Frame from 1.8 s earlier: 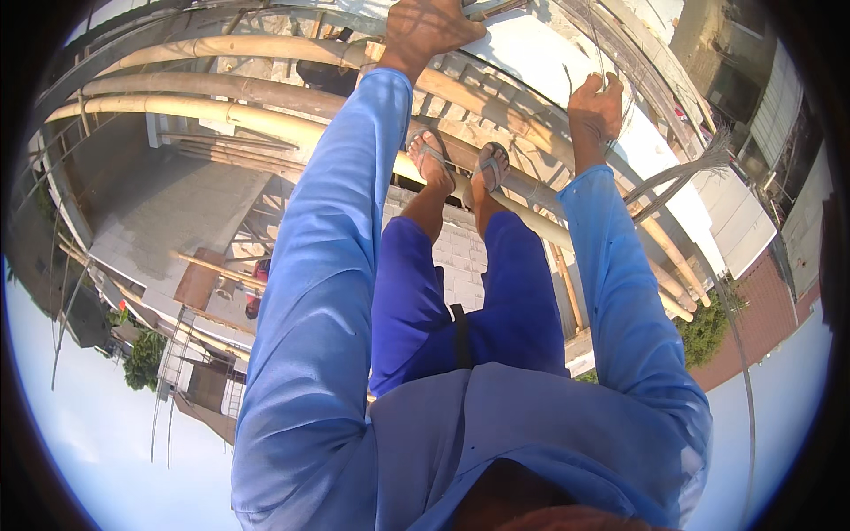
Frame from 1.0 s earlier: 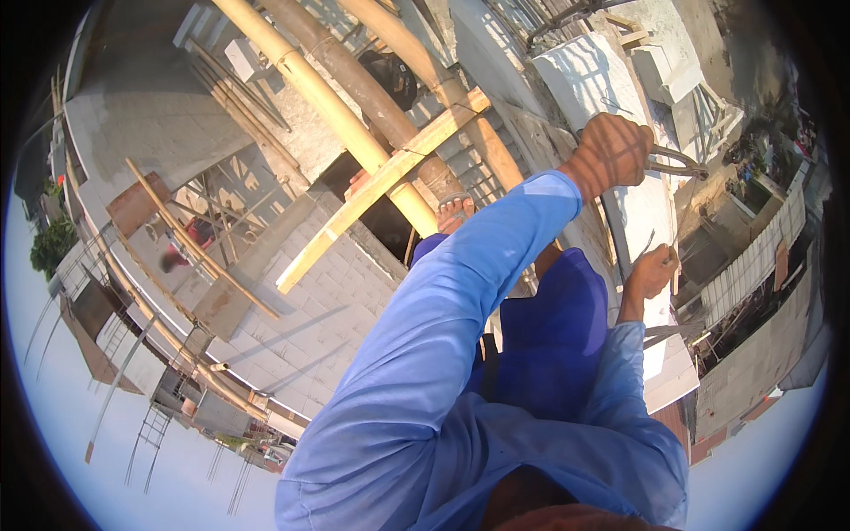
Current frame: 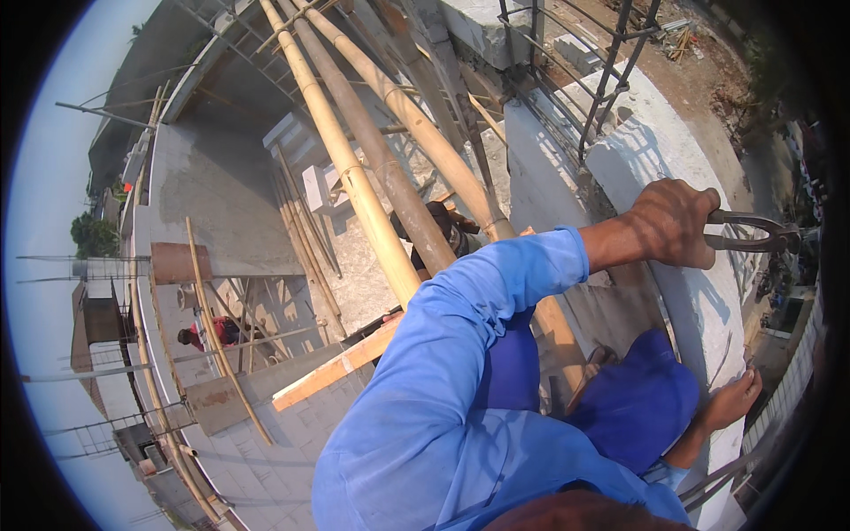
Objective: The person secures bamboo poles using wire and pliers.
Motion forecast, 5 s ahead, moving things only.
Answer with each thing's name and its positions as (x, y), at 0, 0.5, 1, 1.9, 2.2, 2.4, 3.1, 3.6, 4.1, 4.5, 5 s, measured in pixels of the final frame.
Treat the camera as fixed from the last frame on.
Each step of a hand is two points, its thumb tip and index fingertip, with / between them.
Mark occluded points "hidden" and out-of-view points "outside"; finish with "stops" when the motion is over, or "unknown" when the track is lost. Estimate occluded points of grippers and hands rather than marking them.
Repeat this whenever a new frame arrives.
metal pliers: (748, 232) (447, 183) (425, 229) hidden hidden hidden (405, 252) stops
length of thin tie wire: (750, 365) (767, 382) (787, 419) (738, 430) (760, 308) (651, 261) (444, 287) (430, 385) hidden hidden hidden
left hand: (703, 252)/(698, 217) (441, 215)/(435, 191) (411, 249)/(411, 228) (572, 221)/(587, 213) (726, 333)/(762, 347) (603, 263)/(610, 244) (421, 332)/(422, 328) (427, 420)/(432, 411) (437, 343)/(439, 335) (432, 349)/(436, 345) (410, 347)/(415, 347)
right hand: (756, 373)/(756, 368) (765, 385)/(765, 378) (792, 418)/(793, 410) (765, 433)/(753, 443) (760, 366)/(750, 372) (669, 274)/(679, 267) (471, 243)/(478, 234) (484, 261)/(480, 252) (479, 270)/(480, 264) (493, 269)/(491, 261) (789, 367)/(795, 357)

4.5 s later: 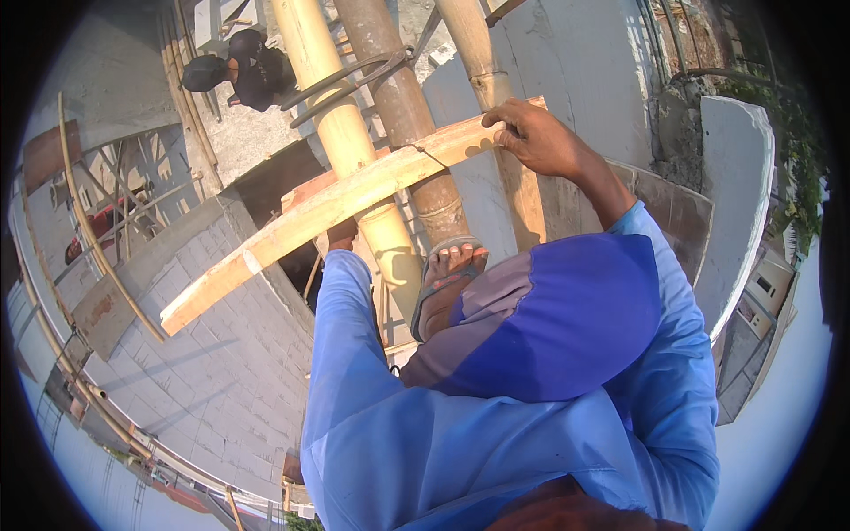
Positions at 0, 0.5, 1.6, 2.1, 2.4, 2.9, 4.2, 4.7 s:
length of thin tie wire: hidden hidden (811, 359) (450, 32) (488, 42) (481, 95) (477, 13) (486, 39)
left hand: (347, 220)/(352, 214) (320, 220)/(325, 219) (199, 184)/(203, 182) (453, 56)/(442, 56) (481, 78)/(468, 89) (488, 97)/(492, 117) (493, 34)/(484, 47) (498, 44)/(494, 60)
right hand: (496, 138)/(490, 125) (771, 376)/(771, 367) (801, 368)/(801, 338) (506, 111)/(499, 104) (517, 86)/(521, 69) (523, 53)/(495, 54) (493, 87)/(488, 93) (506, 83)/(497, 90)

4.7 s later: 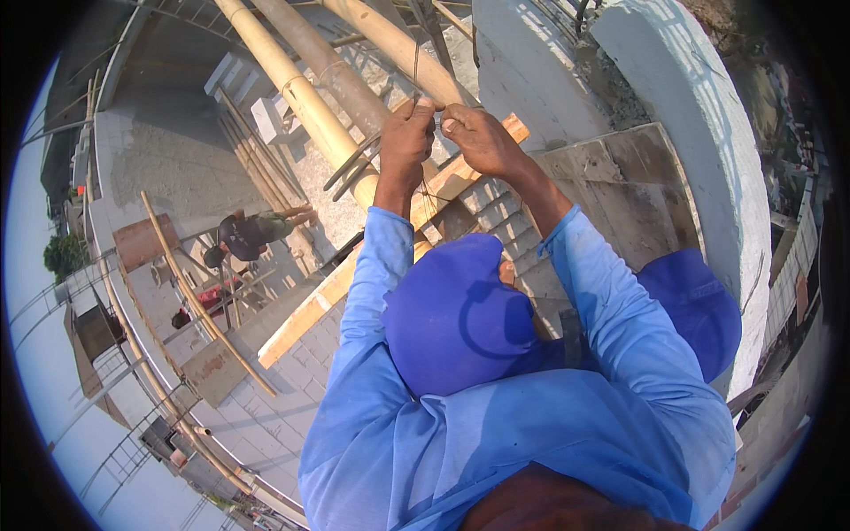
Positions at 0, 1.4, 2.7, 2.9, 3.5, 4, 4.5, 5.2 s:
length of thin tie wire: (417, 96) (479, 115) (449, 137) (463, 146) (477, 166) (441, 133) (438, 134) (439, 150)
left hand: (423, 96)/(435, 107) (473, 145)/(474, 145) (451, 172)/(450, 183) (465, 188)/(465, 198) (476, 203)/(472, 210) (440, 173)/(438, 177) (436, 177)/(435, 181) (450, 181)/(454, 182)
right hand: (445, 122)/(448, 128) (514, 82)/(514, 83) (495, 79)/(493, 81) (517, 91)/(519, 92) (522, 91)/(519, 92) (508, 92)/(502, 94) (498, 93)/(494, 92) (481, 102)/(474, 99)

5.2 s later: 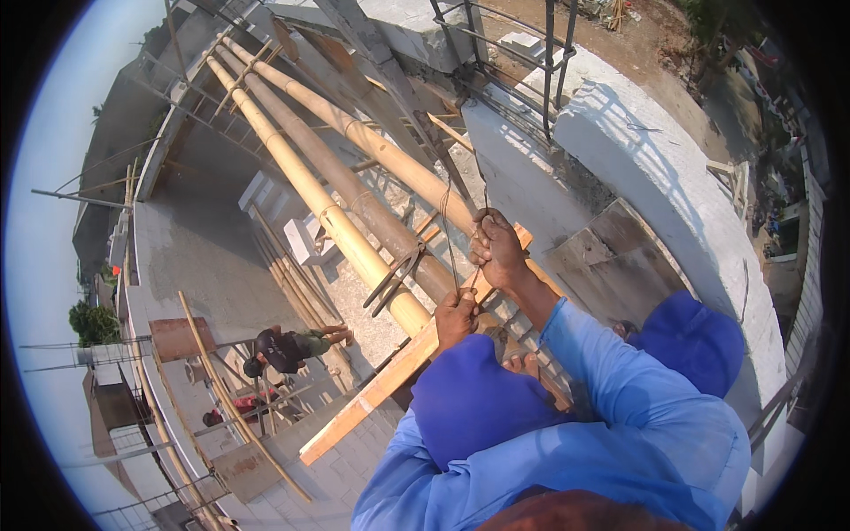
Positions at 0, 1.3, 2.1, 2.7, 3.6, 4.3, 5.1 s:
length of thin tie wire: (457, 265) (459, 293) (458, 272) (455, 253) (459, 269) (453, 264) (440, 269)
left hand: (469, 291)/(473, 291) (431, 293)/(437, 286) (451, 312)/(459, 319) (454, 264)/(466, 268) (465, 278)/(464, 281) (455, 273)/(443, 277) (437, 265)/(435, 282)
right hand: (484, 219)/(478, 218) (505, 204)/(500, 201) (472, 223)/(468, 227) (460, 241)/(460, 246) (455, 261)/(462, 265) (459, 259)/(450, 250) (453, 273)/(441, 258)

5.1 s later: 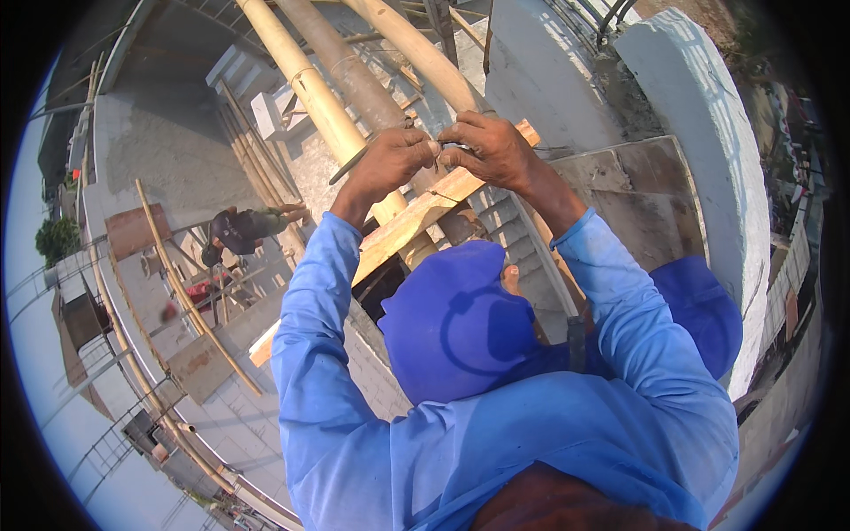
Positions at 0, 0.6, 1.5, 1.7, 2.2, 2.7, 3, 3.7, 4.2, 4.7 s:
length of thin tie wire: (437, 149) (434, 152) (433, 152) (433, 149) (444, 151) (435, 129) (430, 127) (425, 125) (418, 136) (423, 121)
left hand: (434, 144)/(427, 163) (434, 155)/(424, 166) (433, 151)/(420, 151) (428, 147)/(419, 155) (432, 159)/(422, 159) (430, 112)/(441, 123) (430, 129)/(431, 128) (421, 127)/(419, 133) (419, 140)/(422, 146) (420, 132)/(410, 134)
right hand: (452, 156)/(441, 135) (439, 160)/(444, 147) (442, 154)/(436, 150) (441, 161)/(432, 150) (443, 139)/(453, 160) (443, 120)/(451, 123) (438, 125)/(442, 133) (436, 128)/(439, 124) (434, 135)/(437, 133) (429, 130)/(428, 121)

